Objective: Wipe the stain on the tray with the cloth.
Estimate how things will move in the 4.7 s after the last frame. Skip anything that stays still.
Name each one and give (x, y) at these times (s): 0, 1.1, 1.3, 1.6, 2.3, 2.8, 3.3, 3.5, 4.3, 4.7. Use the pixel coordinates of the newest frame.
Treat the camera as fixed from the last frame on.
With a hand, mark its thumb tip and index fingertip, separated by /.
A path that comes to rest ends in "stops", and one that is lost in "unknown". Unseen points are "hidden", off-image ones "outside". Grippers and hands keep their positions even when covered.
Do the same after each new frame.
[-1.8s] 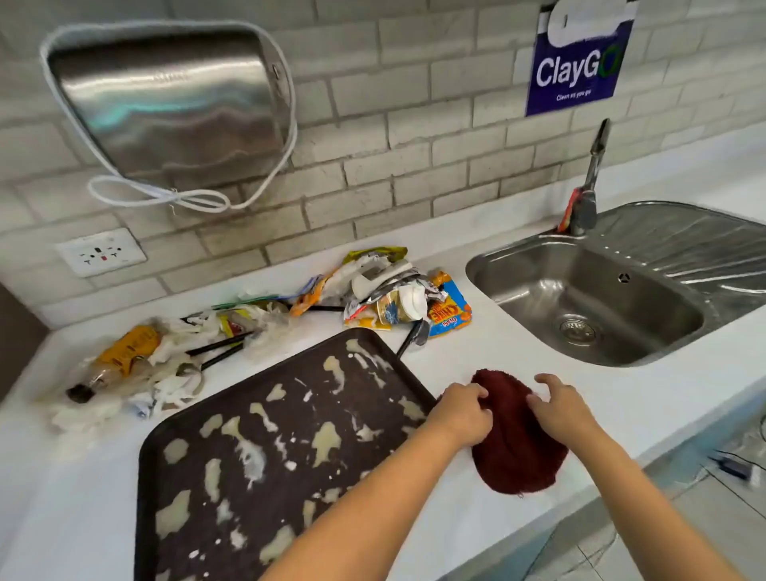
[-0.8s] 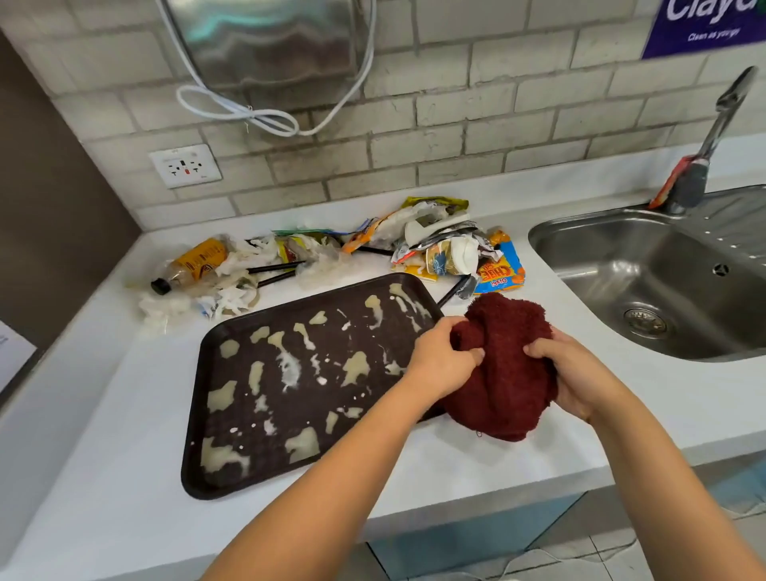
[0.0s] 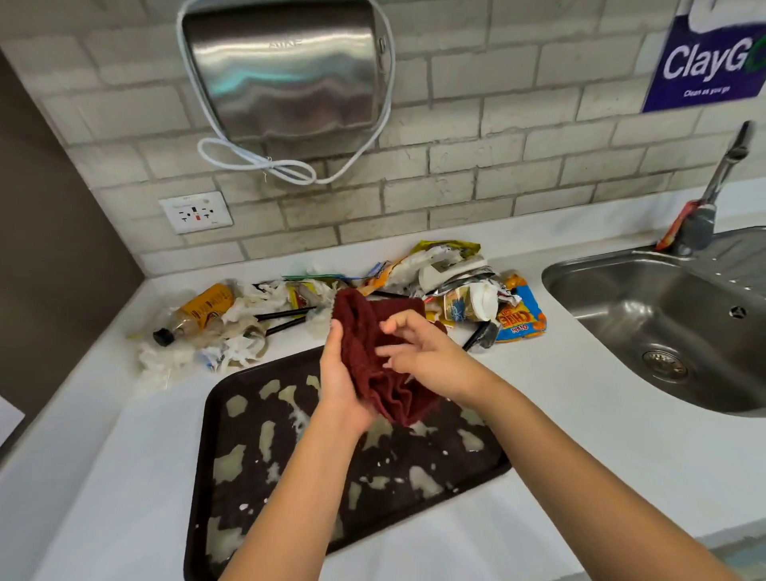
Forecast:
dark red cloth: (381, 357) (386, 362) (402, 375) (368, 386) (392, 357) (364, 367) (405, 383) (411, 395) (377, 361) (418, 418)
left hand: (347, 318)/(393, 319) (421, 347)/(414, 345) (439, 377)/(439, 368) (397, 372)/(391, 346) (419, 361)/(427, 337) (394, 359)/(387, 336) (477, 394)/(458, 375) (464, 408)/(462, 390) (421, 345)/(416, 339) (475, 421)/(481, 412)
right hand: (389, 363)/(381, 340) (485, 396)/(465, 372) (488, 396)/(466, 375) (486, 390)/(472, 370) (485, 395)/(471, 373) (488, 396)/(469, 373) (491, 390)/(474, 378) stops

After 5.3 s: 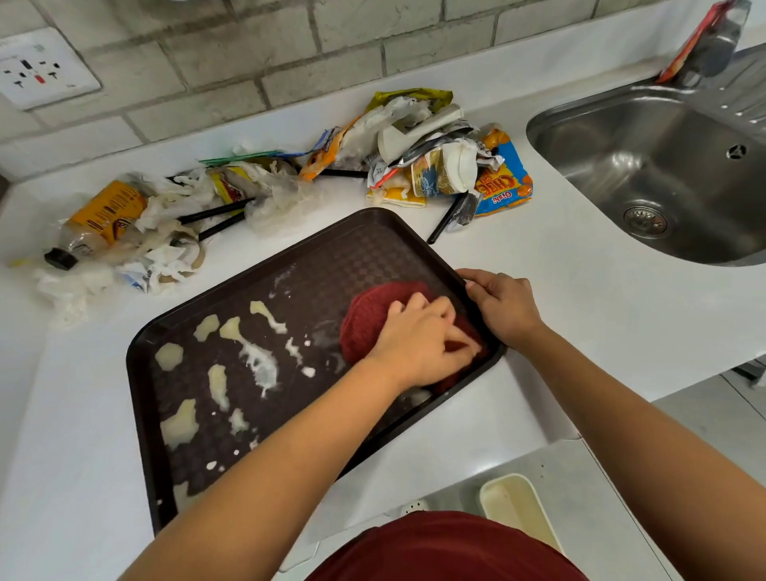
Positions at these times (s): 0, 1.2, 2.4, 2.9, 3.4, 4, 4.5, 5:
dark red cloth: (401, 333) (388, 316) (364, 385) (396, 342) (350, 372) (389, 347) (390, 327) (379, 263)
left hand: (471, 345)/(476, 340) (468, 310)/(472, 303) (413, 404)/(428, 410) (469, 340)/(472, 339) (425, 374)/(430, 371) (276, 299)/(277, 292) (133, 364)/(126, 351) (139, 364)/(124, 345)
right hand: (470, 277)/(453, 269) (471, 277)/(454, 268) (474, 276)/(456, 268) (470, 276)/(455, 269) (470, 277)/(455, 269) (399, 306)/(403, 273) (352, 339)/(352, 302) (346, 251)/(374, 225)

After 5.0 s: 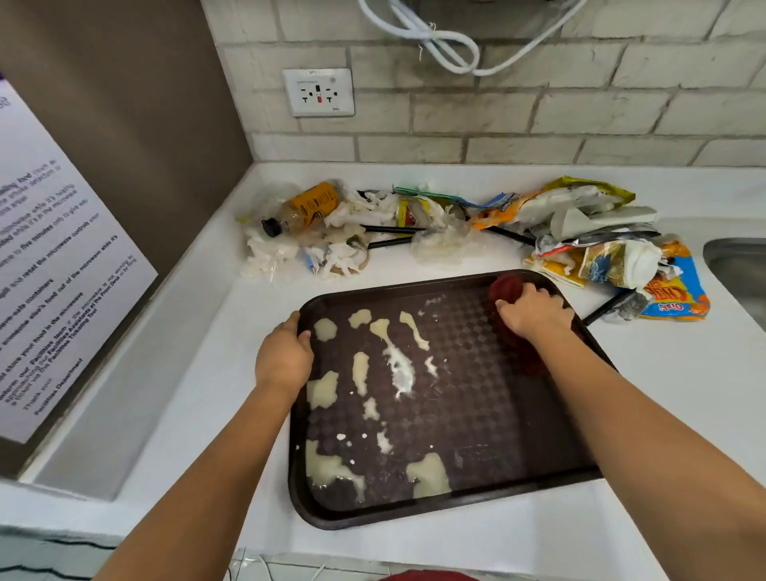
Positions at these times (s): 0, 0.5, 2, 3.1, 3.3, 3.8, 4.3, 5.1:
dark red cloth: (522, 321) (453, 315) (532, 349) (502, 410) (437, 431) (492, 437) (439, 440) (465, 444)
left hand: (301, 329)/(292, 309) (301, 327)/(291, 307) (305, 351)/(292, 330) (303, 361)/(295, 342) (302, 362)/(295, 342) (303, 362)/(296, 342) (297, 393)/(291, 363) (299, 394)/(293, 363)
right hand: (498, 299)/(527, 286) (410, 316)/(414, 287) (498, 344)/(499, 319) (451, 409)/(448, 385) (388, 447)/(380, 430) (454, 469)/(453, 467) (385, 473)/(383, 464) (405, 483)/(410, 484)

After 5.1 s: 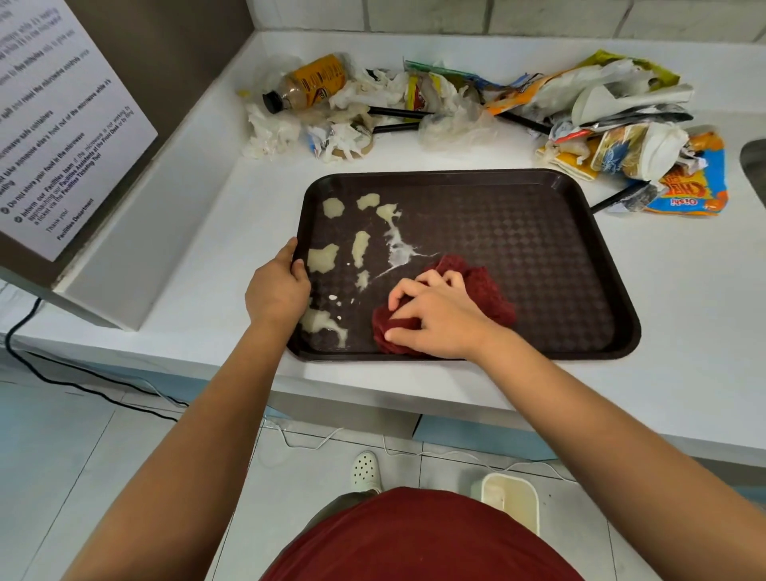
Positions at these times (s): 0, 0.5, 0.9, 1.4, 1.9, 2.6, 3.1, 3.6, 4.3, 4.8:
dark red cloth: (443, 307) (545, 277) (544, 279) (459, 269) (401, 272) (419, 229) (456, 232) (384, 264) (420, 214) (410, 219)
left hand: (295, 257)/(291, 231) (295, 256)/(290, 237) (303, 225)/(297, 210) (290, 226)/(289, 210) stops
right hand: (383, 331)/(390, 336) (497, 239)/(511, 247) (490, 252)/(504, 236) (410, 274)/(404, 253) (341, 292)/(330, 269) (364, 214)/(369, 197) (407, 229)/(417, 206) (349, 305)/(335, 280) (367, 194)/(383, 180) (365, 215)/(373, 199)

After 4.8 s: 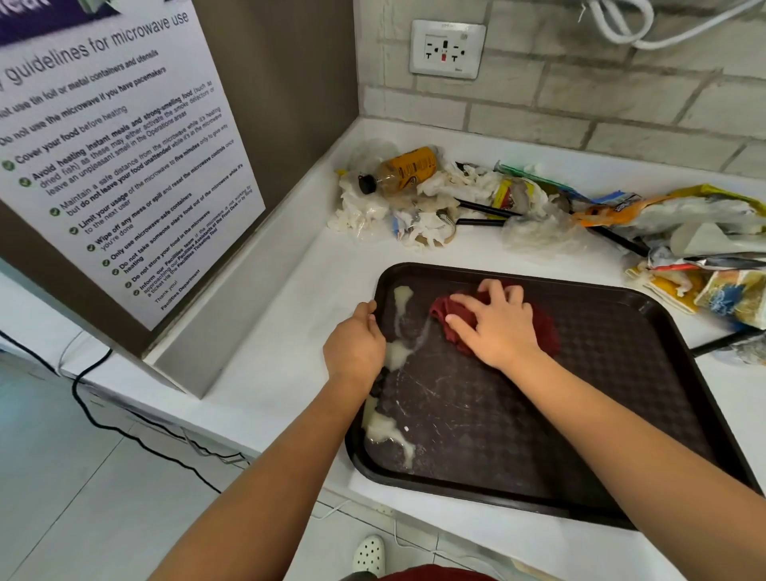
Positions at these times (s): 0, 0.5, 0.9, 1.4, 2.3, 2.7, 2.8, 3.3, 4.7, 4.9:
dark red cloth: (493, 326) (441, 301) (473, 312) (438, 313) (437, 305) (438, 340) (440, 350) (449, 340) (431, 389) (437, 370)
left hand: (367, 312)/(371, 297) (366, 311)/(369, 299) (374, 310)/(379, 295) (368, 309)/(370, 296) (365, 310)/(369, 299) (364, 309)/(367, 296) (364, 309)/(368, 296) (362, 351)/(364, 332) (358, 357)/(361, 335) (356, 365)/(361, 340)
right hand: (448, 315)/(454, 295) (396, 315)/(386, 299) (427, 307)/(429, 289) (397, 330)/(379, 314) (385, 303)/(384, 284) (392, 365)/(375, 350) (396, 379)/(376, 363) (398, 336)/(398, 314) (381, 411)/(372, 395) (381, 371)/(378, 355)

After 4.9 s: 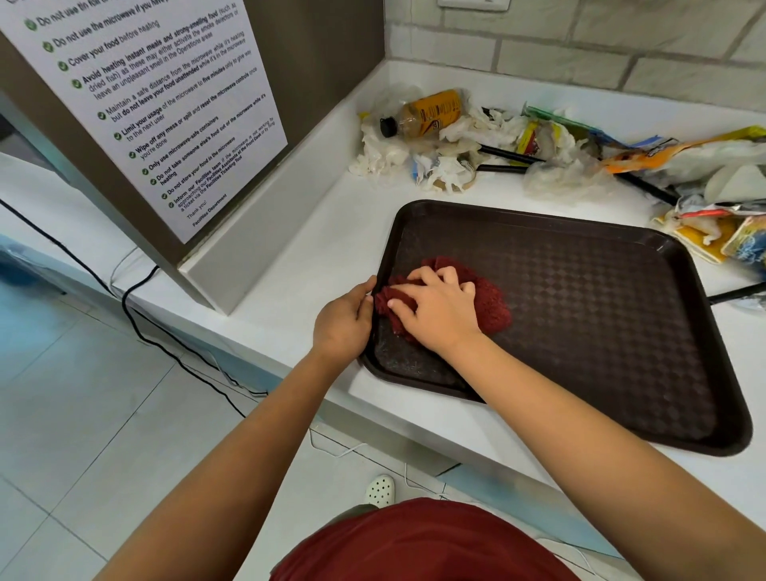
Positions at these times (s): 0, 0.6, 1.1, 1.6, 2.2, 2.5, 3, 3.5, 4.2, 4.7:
dark red cloth: (443, 302) (464, 328) (476, 321) (440, 315) (482, 332) (461, 326) (492, 311) (610, 333) (491, 261) (457, 232)
right hand: (389, 299)/(388, 287) (437, 368)/(420, 362) (417, 330)/(411, 317) (403, 342)/(366, 332) (468, 370)/(428, 374) (420, 362)/(390, 354) (446, 310)/(436, 293) (553, 297)/(559, 283) (443, 246)/(443, 235) (416, 227)/(414, 215)

